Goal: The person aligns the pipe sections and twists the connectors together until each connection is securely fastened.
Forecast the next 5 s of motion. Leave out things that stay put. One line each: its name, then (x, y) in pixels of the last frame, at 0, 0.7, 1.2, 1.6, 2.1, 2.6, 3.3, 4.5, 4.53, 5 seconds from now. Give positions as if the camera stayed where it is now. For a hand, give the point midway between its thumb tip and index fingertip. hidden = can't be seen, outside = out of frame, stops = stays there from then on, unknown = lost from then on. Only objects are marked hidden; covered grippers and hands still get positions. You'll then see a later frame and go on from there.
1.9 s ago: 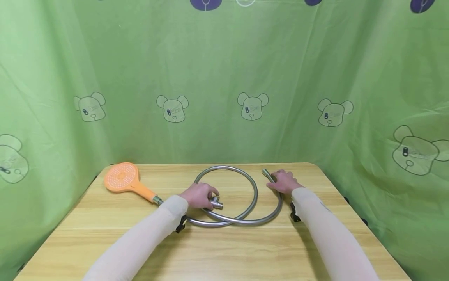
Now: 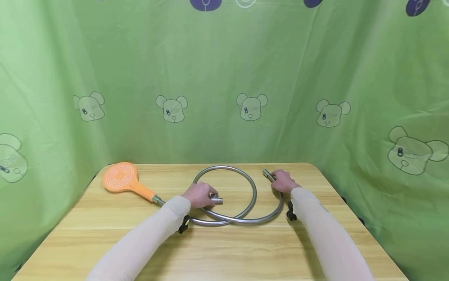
small chrome T-shaped valve: (215, 200) (215, 198) (215, 198) (215, 198) (215, 198) (215, 198) (216, 198) (216, 192) (216, 192) (216, 186)
left hand: (228, 198) (227, 197) (227, 197) (227, 197) (227, 197) (227, 197) (227, 197) (227, 195) (227, 195) (228, 188)
right hand: (281, 180) (279, 178) (280, 179) (282, 179) (282, 180) (283, 179) (282, 173) (273, 170) (273, 170) (268, 169)

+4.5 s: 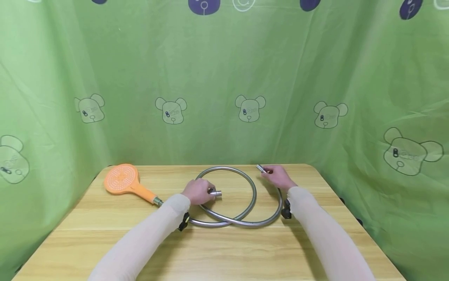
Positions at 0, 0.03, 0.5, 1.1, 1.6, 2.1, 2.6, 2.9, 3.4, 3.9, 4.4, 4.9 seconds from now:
small chrome T-shaped valve: (215, 193) (215, 193) (215, 187) (214, 183) (214, 180) (217, 180) stops
metal hose with orange shower head: (228, 222) (228, 222) (228, 222) (227, 222) (227, 221) (229, 230) (229, 230) (229, 230) (229, 230) (229, 231) (229, 231) (229, 238)
left hand: (226, 196) (226, 195) (227, 189) (226, 183) (225, 183) (228, 183) stops
right hand: (272, 171) (271, 171) (266, 170) (256, 171) (250, 174) (245, 178) (242, 179) (241, 180) (240, 180) stops

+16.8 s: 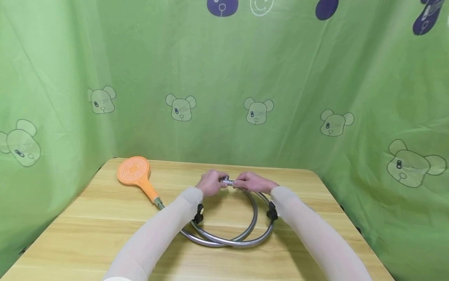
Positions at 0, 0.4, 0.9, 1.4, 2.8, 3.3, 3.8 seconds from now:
small chrome T-shaped valve: (225, 181) (225, 181) (225, 180) (225, 181) (227, 179) (234, 175) (244, 173)
right hand: (245, 185) (245, 184) (245, 184) (244, 186) (245, 184) (252, 182) (260, 181)

